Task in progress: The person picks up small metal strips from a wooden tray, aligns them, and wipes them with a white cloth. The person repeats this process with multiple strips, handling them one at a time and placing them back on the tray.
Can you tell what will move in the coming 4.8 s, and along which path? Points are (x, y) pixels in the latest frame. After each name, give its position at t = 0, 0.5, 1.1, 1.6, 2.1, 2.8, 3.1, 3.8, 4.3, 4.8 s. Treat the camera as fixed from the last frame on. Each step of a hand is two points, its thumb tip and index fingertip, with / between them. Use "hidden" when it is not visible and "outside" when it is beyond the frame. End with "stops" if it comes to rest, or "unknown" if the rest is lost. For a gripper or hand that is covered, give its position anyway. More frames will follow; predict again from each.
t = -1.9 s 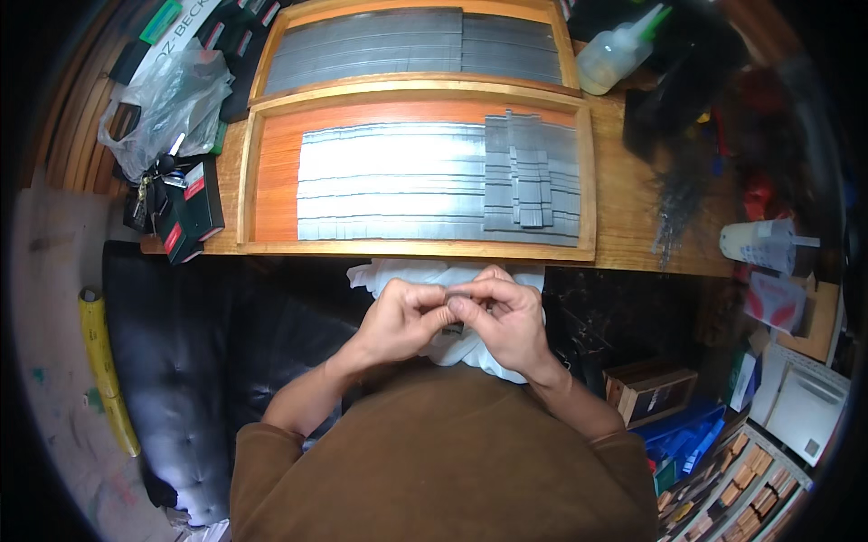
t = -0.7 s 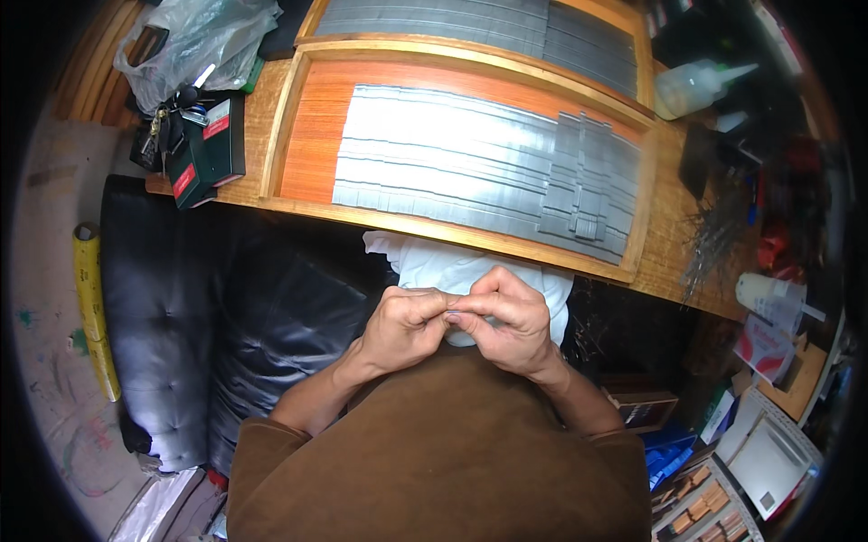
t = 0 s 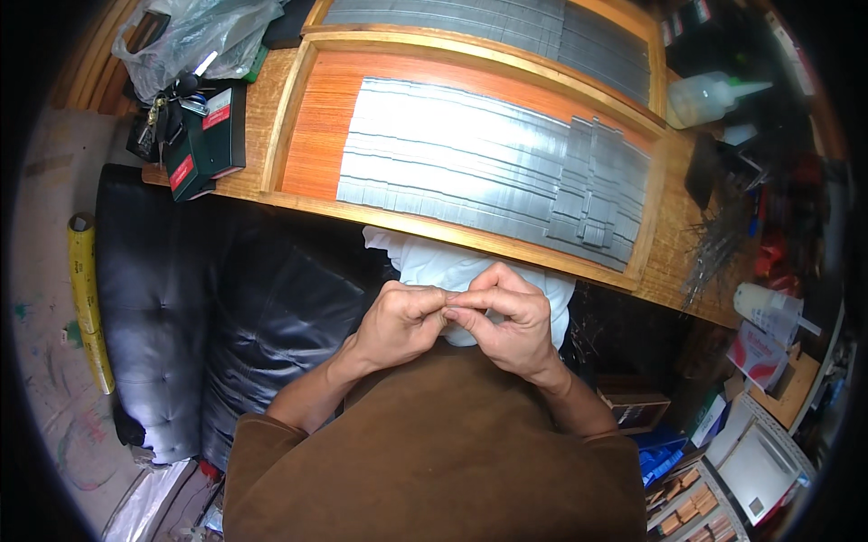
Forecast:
narrow strip of stacked metal needles: (449, 310) (449, 310) (447, 311) (446, 313) (447, 312) (451, 312) (606, 320) (510, 330) (486, 322) (501, 331)
left hand: (449, 310)/(456, 308) (450, 312)/(458, 306) (447, 314)/(458, 299) (451, 316)/(459, 299) (452, 314)/(462, 299) (455, 311)/(463, 298) (444, 296)/(453, 284) (505, 331)/(516, 320) (505, 301)/(508, 306) (498, 320)/(522, 312)
right hand: (449, 313)/(451, 299) (450, 314)/(448, 300) (451, 317)/(448, 303) (451, 319)/(456, 308) (453, 315)/(460, 307) (458, 312)/(463, 305) (639, 301)/(638, 304) (524, 322)/(526, 316) (500, 286)/(493, 288) (504, 330)/(510, 317)

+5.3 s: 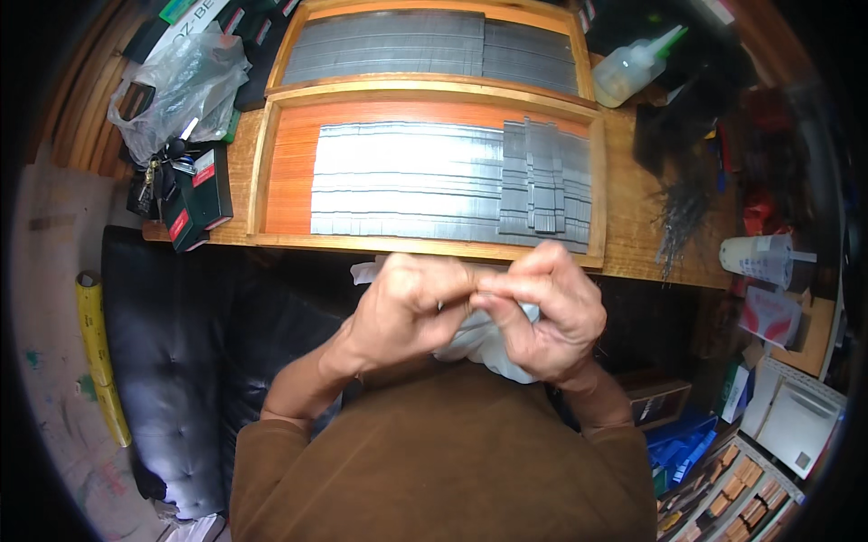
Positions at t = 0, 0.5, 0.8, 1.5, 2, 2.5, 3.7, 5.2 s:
narrow strip of stacked metal needles: (473, 297) (459, 317) (437, 324) (421, 335) (427, 320) (438, 312) (415, 305) (472, 322)
left hand: (479, 306)/(495, 291) (470, 293)/(474, 299) (442, 325)/(449, 315) (428, 336)/(433, 326) (431, 320)/(441, 310) (442, 318)/(447, 306) (409, 292)/(420, 287) (452, 265)/(481, 287)
right hand: (475, 298)/(482, 282) (463, 278)/(456, 282) (439, 321)/(435, 311) (423, 337)/(415, 325) (427, 324)/(423, 306) (428, 318)/(428, 295) (439, 338)/(462, 333) (478, 362)/(506, 367)

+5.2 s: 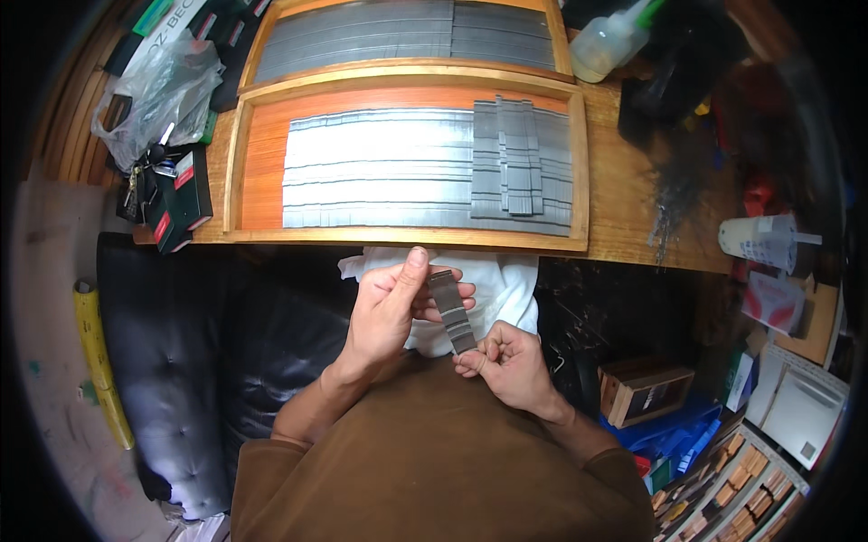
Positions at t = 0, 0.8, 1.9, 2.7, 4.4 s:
narrow strip of stacked metal needles: (452, 312) (455, 320) (455, 311) (449, 299) (409, 312)
left hand: (424, 252)/(459, 275) (449, 277)/(463, 278) (453, 273)/(462, 271) (462, 280)/(461, 288) (437, 315)/(449, 311)
right hand: (463, 353)/(491, 359) (456, 360)/(480, 368) (458, 355)/(482, 362) (441, 348)/(463, 348) (425, 309)/(420, 284)

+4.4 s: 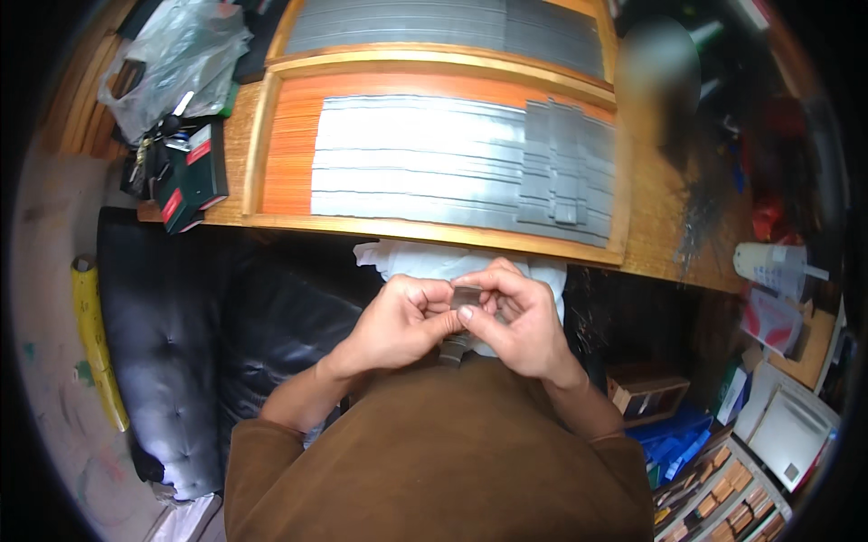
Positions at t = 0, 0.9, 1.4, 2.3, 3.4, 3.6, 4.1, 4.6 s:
narrow strip of stacked metal needles: (460, 318) (279, 155) (282, 153) (277, 147) stops
thin metal sliver: hidden hidden hidden hidden (320, 133) (298, 114) (306, 152) (318, 148)
left hand: (471, 316)/(481, 312) (283, 228)/(262, 214) (284, 234)/(296, 199) (305, 240)/(297, 203) (323, 153)/(320, 133) (295, 132)/(290, 118) (282, 159)/(282, 148) (301, 150)/(298, 145)
right hand: (459, 310)/(456, 284) (270, 95)/(275, 89) (284, 105)/(294, 100) (316, 37)/(328, 56) (290, 86)/(312, 74) (293, 84)/(307, 73) (351, 78)/(366, 62) (370, 84)/(378, 78)

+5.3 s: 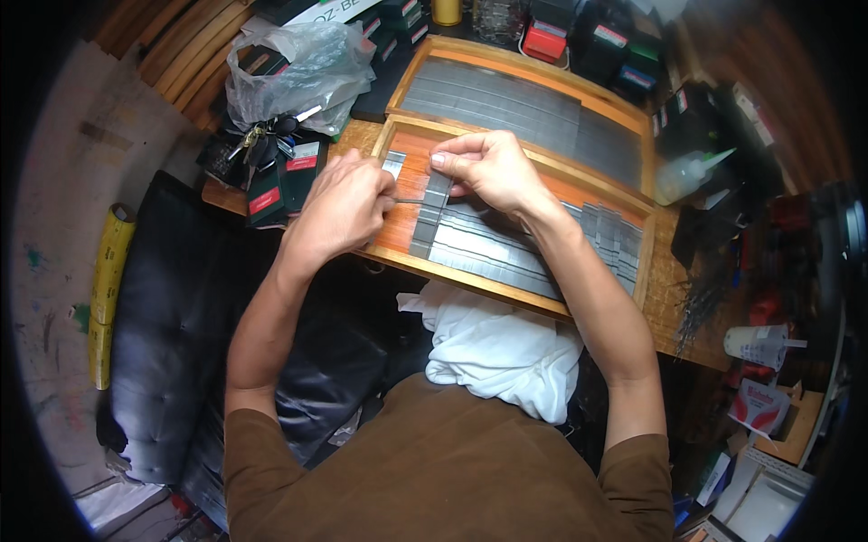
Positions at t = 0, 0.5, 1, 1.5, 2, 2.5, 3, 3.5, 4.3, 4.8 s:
wide strip of stacked metal needles: (433, 210) (486, 332) (509, 377) (518, 367) (519, 363) (518, 363) (513, 379) (516, 378) (518, 383) (519, 385)
left hand: (383, 198)/(378, 195) (467, 326)/(467, 321) (517, 388)/(527, 378) (537, 372)/(539, 364) (540, 350)/(540, 348) (540, 351)/(538, 346) (533, 369)/(539, 351) (535, 368)/(540, 356) (538, 370)/(543, 362) (540, 371)/(544, 364)
right hand: (433, 157)/(432, 153) (489, 283)/(482, 272) (517, 350)/(522, 330) (504, 424)/(507, 413) (502, 413)/(505, 405) (506, 413)/(511, 407) (640, 377)/(609, 359) (642, 375)/(613, 360) (646, 372)/(616, 357) (647, 370)/(615, 357)

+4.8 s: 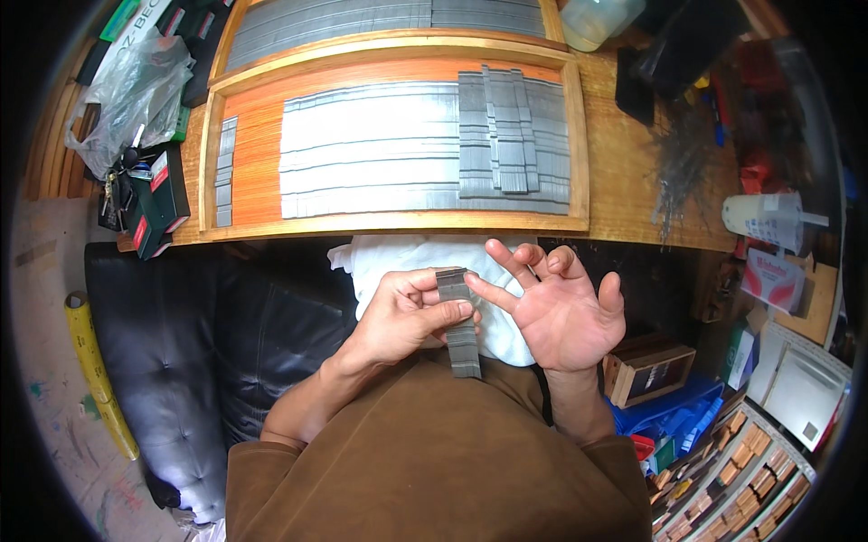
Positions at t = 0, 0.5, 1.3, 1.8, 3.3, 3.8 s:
wide strip of stacked metal needles: (460, 322) (463, 326) (458, 327) (445, 299) (451, 307) (441, 325)
left hand: (472, 303)/(479, 292) (476, 310)/(486, 293) (468, 306)/(477, 289) (450, 282)/(456, 269) (457, 321)/(469, 318) (453, 332)/(458, 327)
right hand: (618, 279)/(558, 272) (612, 270)/(552, 269) (572, 287)/(542, 274) (449, 369)/(445, 358) (455, 298)/(471, 265) (481, 249)/(484, 253)

